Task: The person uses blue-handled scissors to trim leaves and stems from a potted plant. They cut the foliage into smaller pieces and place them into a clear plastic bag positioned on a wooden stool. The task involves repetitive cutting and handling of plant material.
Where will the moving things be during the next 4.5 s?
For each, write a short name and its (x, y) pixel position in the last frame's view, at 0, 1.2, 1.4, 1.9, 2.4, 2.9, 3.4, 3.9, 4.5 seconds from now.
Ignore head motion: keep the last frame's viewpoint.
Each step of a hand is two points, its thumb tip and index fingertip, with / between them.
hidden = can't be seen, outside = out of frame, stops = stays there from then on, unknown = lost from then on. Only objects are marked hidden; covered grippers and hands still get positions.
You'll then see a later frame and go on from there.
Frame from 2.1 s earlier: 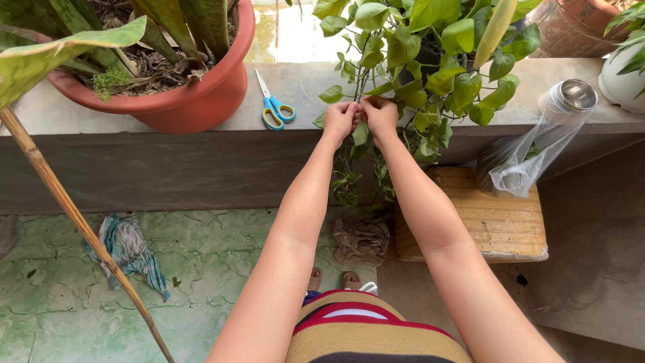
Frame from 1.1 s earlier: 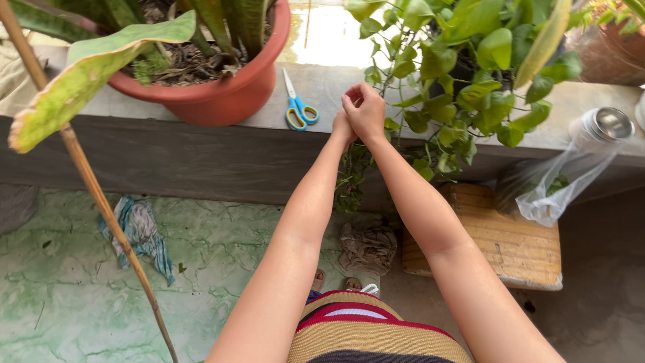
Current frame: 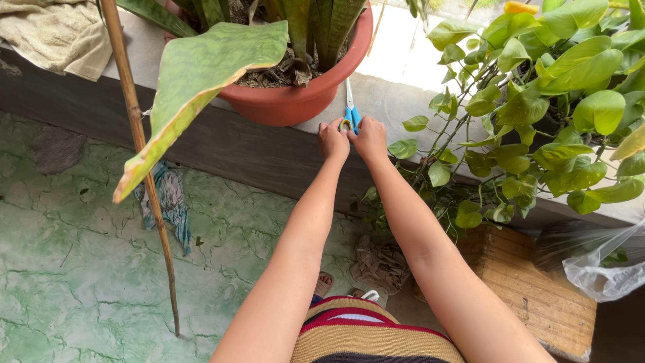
blue-handled scissors: (351, 111) (481, 138) (546, 146) (528, 126) (552, 117) (556, 103) (547, 101) (503, 141) (529, 232)
pothos vine cutting: hidden hidden hidden hidden (450, 131) (454, 124) (452, 124) (436, 148) (457, 208)
left hand: (344, 130)/(341, 117) (454, 112)/(458, 111) (474, 104)/(477, 95) (485, 126)/(486, 119) (489, 76)/(498, 64) (498, 60)/(497, 60) (493, 63)/(495, 62) (467, 102)/(464, 98) (494, 168)/(489, 168)
right hand: (347, 132)/(361, 128) (474, 148)/(475, 147) (507, 166)/(505, 164) (510, 118)/(491, 152) (541, 111)/(513, 146) (547, 98)/(522, 131) (534, 102)/(520, 130) (469, 152)/(469, 161) (470, 222)/(467, 224)

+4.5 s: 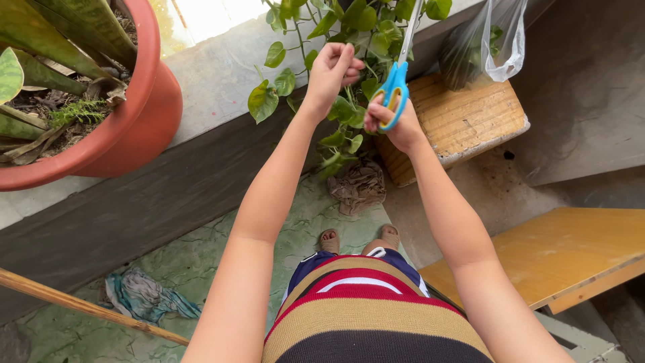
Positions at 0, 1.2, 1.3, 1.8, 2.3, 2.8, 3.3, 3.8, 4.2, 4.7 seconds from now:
blue-handled scissors: (399, 74) (515, 112) (517, 108) (522, 72) (520, 89) (502, 106) (502, 90) (505, 67) (505, 68) (507, 55)
pothos vine cutting: (355, 106) (442, 126) (442, 127) (409, 159) (425, 166) (437, 68) (425, 59) (423, 69) (416, 73) (441, 79)
left hand: (350, 51)/(349, 55) (390, 110)/(391, 92) (393, 113)/(392, 105) (405, 174)/(401, 172) (448, 130)/(449, 133) (432, 66)/(431, 68) (422, 59)/(419, 61) (422, 70)/(419, 73) (415, 73)/(412, 76) (441, 73)/(440, 88)
right hand: (371, 107)/(372, 110) (498, 131)/(498, 143) (497, 131)/(497, 142) (485, 94)/(482, 101) (492, 117)/(485, 122) (512, 128)/(507, 128) (506, 119)/(496, 117) (516, 69)/(504, 98) (521, 66)/(503, 98) (518, 53)/(502, 87)

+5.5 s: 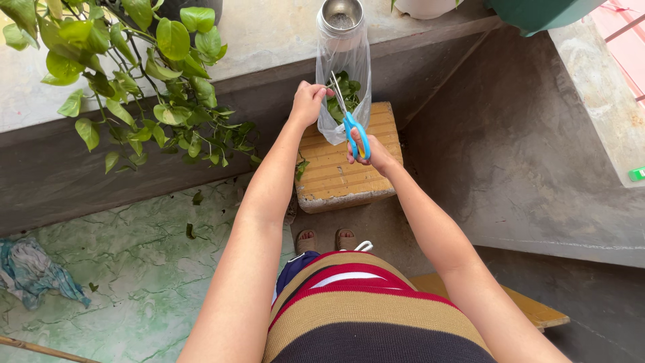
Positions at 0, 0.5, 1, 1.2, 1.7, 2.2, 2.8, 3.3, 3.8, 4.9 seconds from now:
blue-handled scissors: (349, 120) (350, 111) (349, 116) (347, 120) (351, 113) (350, 120) (348, 114) (348, 120) (352, 108) (359, 112)
left hand: (323, 88)/(329, 90) (323, 89)/(322, 88) (318, 87)/(318, 90) (319, 85)/(319, 89) (320, 93)/(320, 96) (318, 90)/(317, 93) (322, 92)/(321, 95) (321, 90)/(320, 93) (318, 99)/(318, 101) (314, 91)/(314, 93)
right hand: (355, 126)/(351, 151) (354, 116)/(351, 141) (353, 121)/(355, 144) (354, 124)/(351, 150) (354, 120)/(357, 142) (356, 124)/(353, 152) (351, 121)/(357, 143) (353, 126)/(354, 152) (355, 115)/(358, 138) (364, 117)/(361, 141)

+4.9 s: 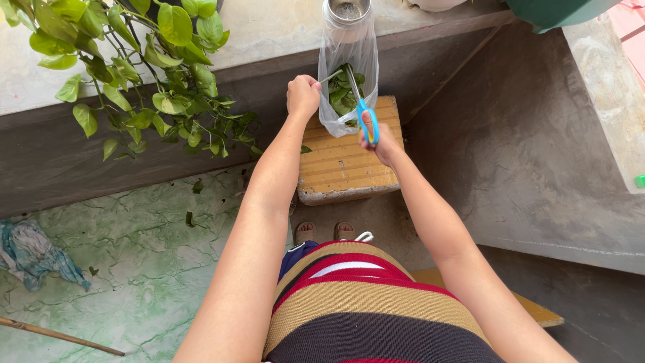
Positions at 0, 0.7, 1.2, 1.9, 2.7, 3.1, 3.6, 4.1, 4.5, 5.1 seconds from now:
blue-handled scissors: (362, 106) (354, 110) (350, 114) (353, 114) (357, 106) (360, 111) (359, 105) (352, 114) (354, 110) (357, 108)
pothos vine cutting: (321, 83) (328, 87) (323, 115) (323, 83) (320, 90) (321, 80) (328, 87) stops
left hand: (317, 84)/(317, 86) (325, 86)/(324, 87) (330, 74)/(335, 77) (322, 79)/(322, 83) (316, 92)/(316, 94) (317, 82)/(316, 88) (327, 88)/(325, 91) (323, 85)/(323, 89) (330, 88)/(330, 91) (330, 93)/(327, 90)
right hand: (366, 111)/(363, 135) (355, 117)/(363, 139) (354, 122)/(353, 138) (358, 118)/(353, 147) (359, 111)/(364, 139) (362, 114)/(362, 147) (358, 112)/(367, 139) (353, 121)/(359, 150) (353, 117)/(363, 142) (356, 117)/(364, 143)

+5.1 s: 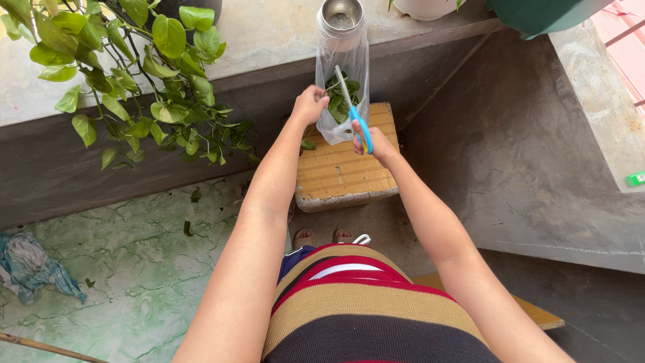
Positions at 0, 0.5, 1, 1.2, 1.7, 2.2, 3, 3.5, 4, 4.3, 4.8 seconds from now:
blue-handled scissors: (354, 113) (358, 120) (353, 117) (352, 119) (348, 120) (352, 121) (353, 115) (354, 117) (351, 116) (350, 118) (342, 121)
pothos vine cutting: (326, 95) (317, 88) (326, 100) (326, 97) (325, 96) (325, 94) (321, 106) (306, 90) (322, 96) stops
left hand: (327, 98)/(324, 96) (313, 93)/(315, 100) (323, 102)/(325, 107) (322, 98)/(324, 104) (323, 96)/(325, 103) (322, 94)/(324, 101) (321, 114)/(315, 111) (302, 93)/(305, 101) (319, 98)/(320, 107) stops
right hand: (353, 121)/(361, 147) (358, 126)/(364, 153) (350, 123)/(360, 149) (350, 125)/(359, 149) (349, 127)/(359, 153) (352, 126)/(364, 147) (351, 123)/(360, 147) (357, 123)/(361, 150) (353, 121)/(356, 149) (349, 123)/(358, 148) (346, 127)/(348, 155)

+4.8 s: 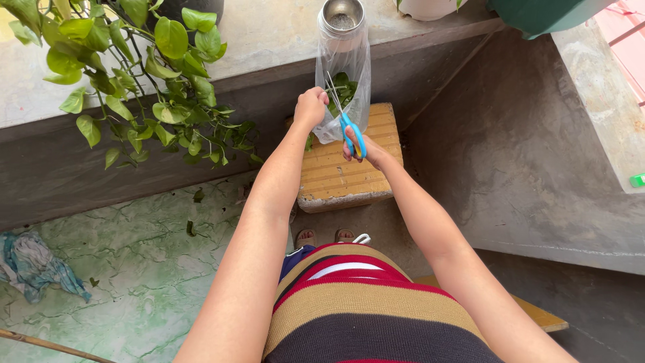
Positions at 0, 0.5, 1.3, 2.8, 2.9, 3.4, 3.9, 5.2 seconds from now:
blue-handled scissors: (345, 120) (348, 110) (350, 114) (356, 109) (355, 113) (352, 113) (353, 121) (348, 122)
pothos vine cutting: (326, 93) (320, 107) (325, 102) (318, 89) (316, 86) (324, 96) (313, 85) (328, 104)
left hand: (324, 93)/(324, 102) (323, 114)/(320, 119) (325, 101)/(325, 115) (319, 92)/(316, 96) (318, 88)/(315, 93) (332, 102)/(324, 103) (312, 94)/(314, 98) (328, 98)/(330, 104)
right hand: (349, 126)/(351, 154) (351, 116)/(354, 144) (351, 119)/(358, 148) (356, 114)/(363, 141) (357, 121)/(361, 149) (351, 120)/(360, 146) (354, 125)/(361, 151) (347, 128)/(357, 153)

